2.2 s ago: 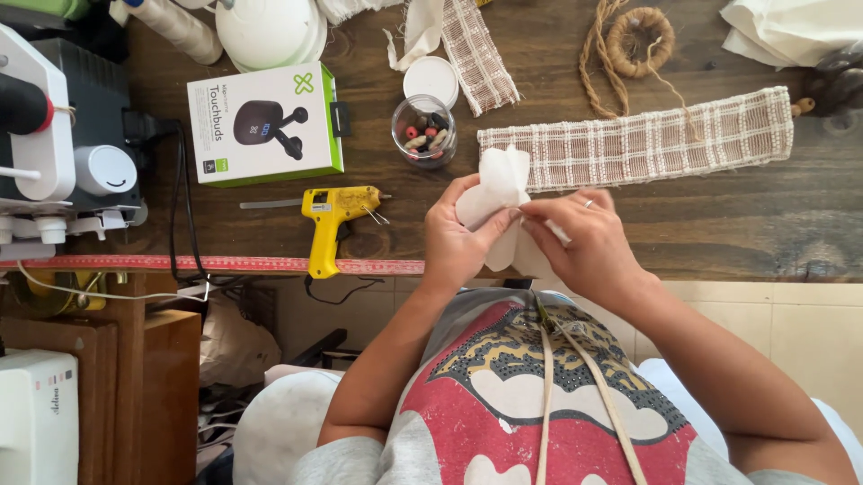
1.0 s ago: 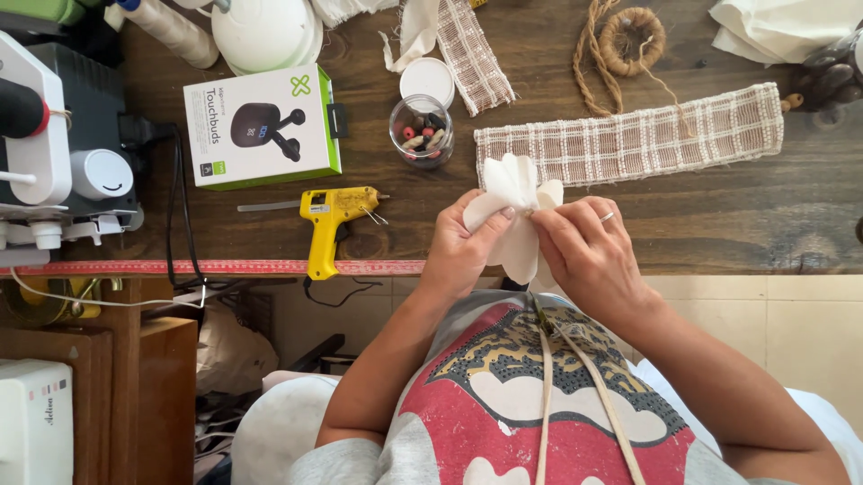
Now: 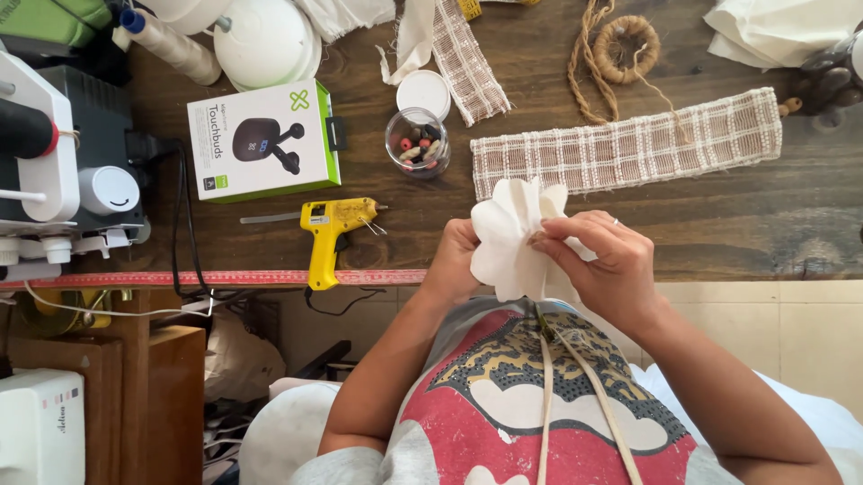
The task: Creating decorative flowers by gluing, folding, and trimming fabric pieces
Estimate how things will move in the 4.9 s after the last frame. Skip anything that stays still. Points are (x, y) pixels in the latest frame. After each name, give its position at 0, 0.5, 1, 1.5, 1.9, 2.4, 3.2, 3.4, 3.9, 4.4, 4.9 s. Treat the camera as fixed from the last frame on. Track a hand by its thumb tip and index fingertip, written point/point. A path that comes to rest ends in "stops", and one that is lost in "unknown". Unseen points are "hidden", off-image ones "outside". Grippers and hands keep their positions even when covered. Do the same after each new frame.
cream fabric flower with twine stem: (523, 236) (522, 239) (513, 228) (496, 232) (512, 212) (532, 193) (551, 207) (551, 207) (551, 207) (545, 184) (542, 188)
flat scalloped fabric petal layer: (510, 242) (511, 243) (497, 234) (472, 249) (467, 260) (524, 256) stops
yellow hot glue gun: (333, 229) (333, 229) (333, 229) (333, 229) (333, 229) (333, 229) (329, 224) (412, 270) (637, 381) (579, 308) (615, 285)
left hand: (519, 245)/(518, 235) (524, 252)/(517, 239) (519, 245)/(507, 230) (459, 246)/(461, 240) (470, 275)/(464, 265) (447, 243)/(452, 242) (350, 258)/(318, 247) (416, 318)/(397, 285) (525, 267)/(581, 193) (546, 168)/(542, 158) (536, 157)/(535, 155)
right hand: (540, 236)/(545, 230) (531, 234)/(535, 236) (537, 206)/(518, 154) (482, 218)/(475, 213) (506, 240)/(525, 194) (547, 208)/(538, 195) (424, 321)/(417, 302) (388, 320)/(379, 288) (589, 380)/(602, 351) (545, 318)/(543, 336) (599, 292)/(588, 293)

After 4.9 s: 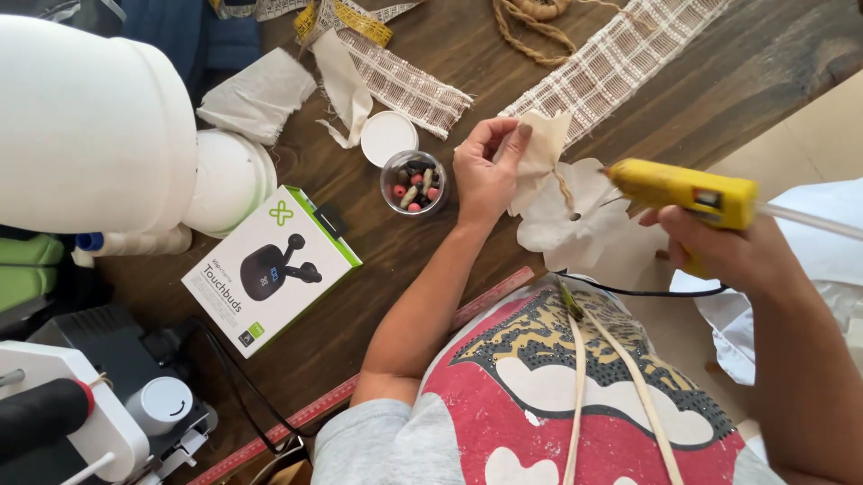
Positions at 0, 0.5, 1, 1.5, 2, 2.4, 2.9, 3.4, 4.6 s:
cream fabric flower with twine stem: (538, 151) (539, 152) (534, 152) (535, 148) (537, 149) (530, 133) (505, 149) (521, 147) (565, 176)
flat scalloped fabric petal layer: (573, 216) (573, 216) (573, 216) (573, 216) (573, 216) (573, 216) (573, 216) (560, 218) (579, 239)
yellow hot glue gun: (685, 199) (637, 177) (642, 174) (636, 185) (646, 188) (702, 135) (662, 56) (680, 72) (680, 72)
left hand: (528, 130)/(522, 128) (528, 128)/(523, 125) (520, 127)/(517, 125) (518, 125)/(517, 126) (516, 129)/(510, 127) (506, 124)/(506, 121) (485, 136)/(479, 132) (506, 133)/(497, 128) (551, 176)/(547, 172)
right hand: (664, 213)/(652, 220) (613, 189)/(618, 208) (620, 184)/(624, 213) (620, 197)/(616, 222) (629, 200)/(621, 211) (685, 177)/(728, 130) (652, 119)/(713, 27) (583, 207)/(619, 168) (641, 233)/(631, 237)

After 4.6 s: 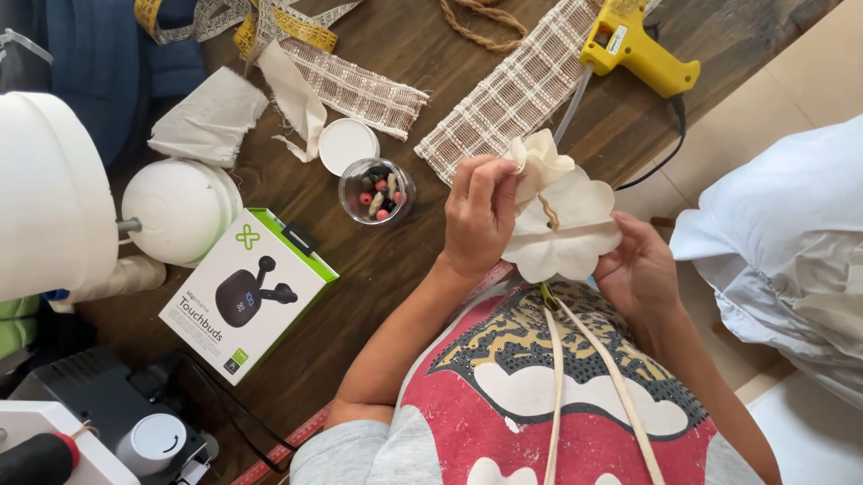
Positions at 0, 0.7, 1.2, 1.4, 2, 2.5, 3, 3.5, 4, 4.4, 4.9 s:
cream fabric flower with twine stem: (537, 164) (512, 169) (517, 171) (522, 180) (527, 188) (528, 188) (521, 200) (529, 200) (554, 202) (562, 193) (570, 196)
left hand: (515, 170)/(510, 166) (543, 215)/(541, 214) (528, 215)/(531, 224) (529, 217)/(528, 231) (530, 225)/(529, 233) (557, 286)/(540, 233) (531, 210)/(519, 231) (531, 204)/(520, 218) (540, 234)/(493, 140) (568, 239)/(566, 219) (574, 257)/(558, 192)
right hand: (620, 213)/(611, 219) (571, 241)/(587, 233) (578, 237)/(587, 234) (575, 257)/(575, 245) (538, 246)/(547, 241) (543, 232)/(544, 236) (535, 227)/(545, 221) (550, 217)/(550, 225) (574, 220)/(577, 229) (563, 226)/(570, 234) (600, 229)/(603, 222)

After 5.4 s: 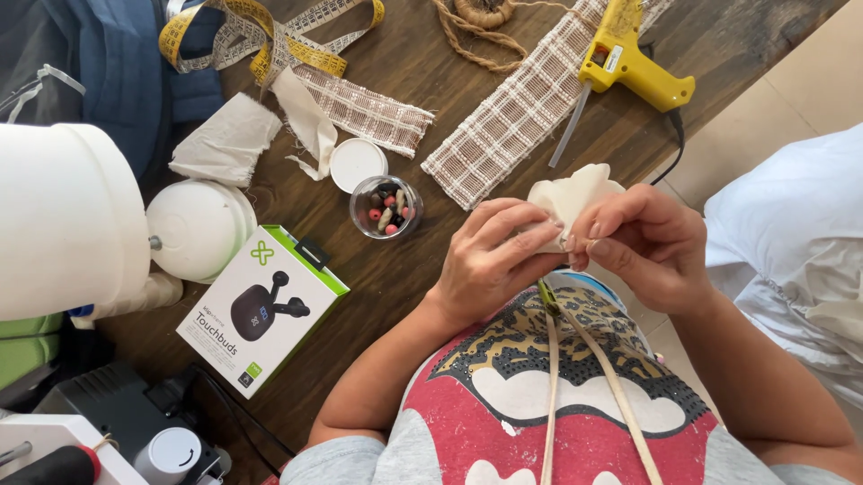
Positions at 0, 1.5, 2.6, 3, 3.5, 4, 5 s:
cream fabric flower with twine stem: (572, 205) (523, 218) (522, 221) (525, 215) (530, 215) (527, 213) (541, 211)
left hand: (564, 253)/(557, 227) (504, 239)/(481, 219) (483, 219)/(493, 212) (521, 236)/(515, 231) (519, 231)/(526, 238) (513, 240)/(523, 224) (529, 230)/(523, 218)
right hand: (594, 248)/(600, 237) (535, 231)/(536, 223) (526, 236)/(525, 234) (529, 238)/(534, 232) (532, 244)/(540, 252) (525, 242)/(533, 231) (596, 228)/(616, 197)

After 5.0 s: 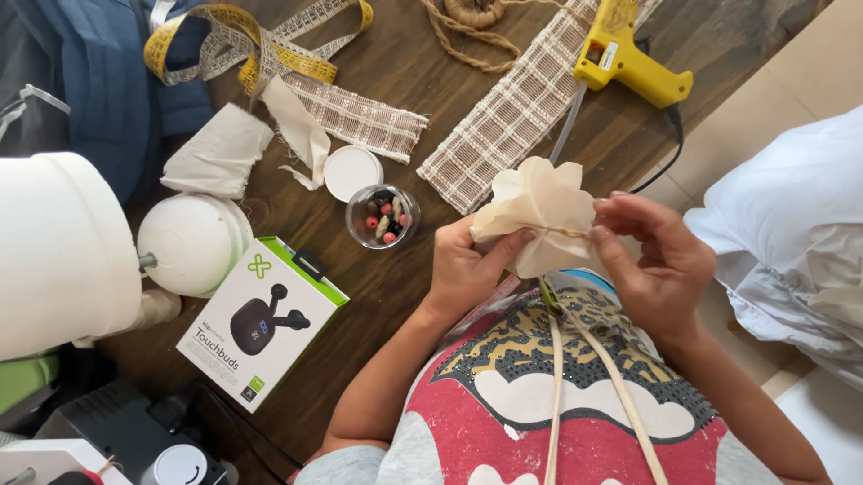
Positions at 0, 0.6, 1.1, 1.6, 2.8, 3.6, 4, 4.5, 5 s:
cream fabric flower with twine stem: (539, 216) (561, 216) (602, 206) (622, 205) (618, 163) (577, 139) (581, 164) (632, 216) (657, 250)
left hand: (528, 236)/(522, 223) (550, 234)/(544, 234) (505, 180)/(549, 183) (602, 290)/(593, 200) (593, 191)/(578, 175) (570, 171)/(560, 152) (559, 198)/(542, 183) (601, 240)/(587, 216) (574, 253)/(640, 219)
right hand: (597, 231)/(615, 200) (572, 229)/(575, 231) (603, 207)/(599, 191) (618, 226)/(597, 204) (628, 190)/(629, 197) (665, 226)/(708, 197) (634, 210)/(647, 198) (644, 255)/(648, 236) (684, 287)/(692, 276)

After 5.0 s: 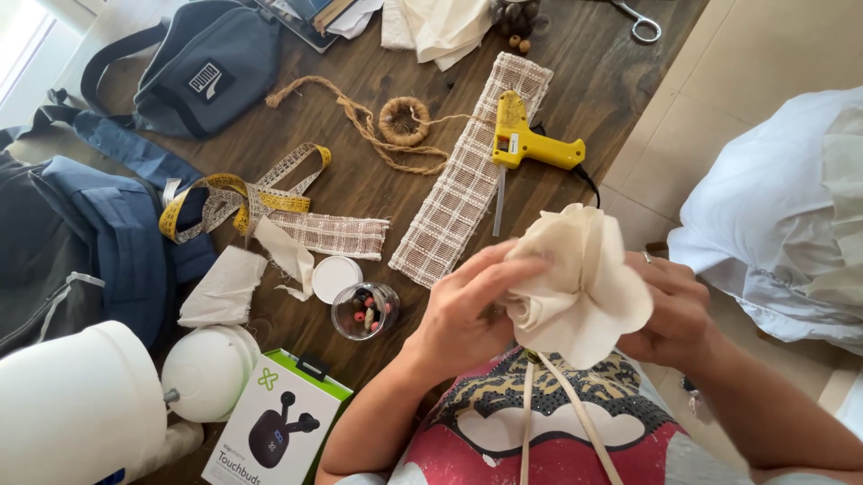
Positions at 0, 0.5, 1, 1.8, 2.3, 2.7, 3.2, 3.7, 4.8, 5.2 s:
cream fabric flower with twine stem: (576, 286) (594, 296) (595, 280) (576, 298) (608, 318) (592, 302) (584, 239) (583, 255) (585, 232) (644, 222)
left hand: (512, 303)/(541, 267) (557, 315)/(562, 288) (545, 280)/(586, 272) (632, 318)/(638, 236) (616, 331)/(642, 272) (615, 307)/(613, 284) (595, 263)/(582, 249) (606, 270)/(588, 252) (605, 257)/(583, 224) (617, 325)/(604, 164)
right hand: (612, 310)/(620, 299) (615, 342)/(623, 304) (595, 307)/(592, 277) (583, 289)/(567, 280) (615, 302)/(594, 295) (614, 294)/(593, 289) (609, 256)/(614, 250) (620, 258)/(620, 271) (615, 248)/(605, 281) (627, 230)/(624, 227)

